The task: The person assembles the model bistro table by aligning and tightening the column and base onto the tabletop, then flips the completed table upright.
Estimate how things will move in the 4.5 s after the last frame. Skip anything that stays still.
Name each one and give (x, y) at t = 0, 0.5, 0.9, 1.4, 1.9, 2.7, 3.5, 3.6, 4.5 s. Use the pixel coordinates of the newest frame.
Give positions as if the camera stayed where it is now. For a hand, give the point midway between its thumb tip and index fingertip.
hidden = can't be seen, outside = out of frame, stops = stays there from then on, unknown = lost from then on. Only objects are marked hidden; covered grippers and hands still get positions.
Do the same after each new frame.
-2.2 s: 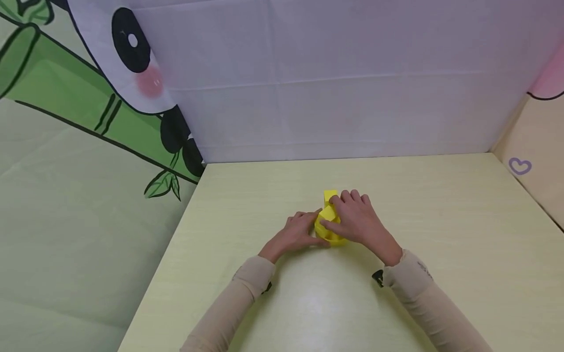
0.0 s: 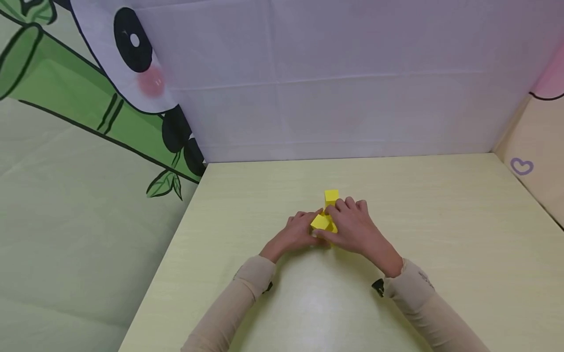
yellow round tabletop with attached legs: (332, 231) (333, 231) (333, 231) (333, 230) (335, 231) (336, 231) (339, 225) (341, 225) (348, 212)
yellow square table leg: (322, 224) (320, 222) (320, 222) (320, 223) (321, 225) (321, 226) (323, 206) (324, 202) hidden
left hand: (319, 225) (321, 229) (322, 228) (321, 228) (314, 226) (316, 226) (311, 232) (313, 228) (323, 213)
right hand: (315, 226) (311, 223) (312, 223) (312, 222) (357, 203) (340, 232) (348, 228) (352, 226) (354, 210)

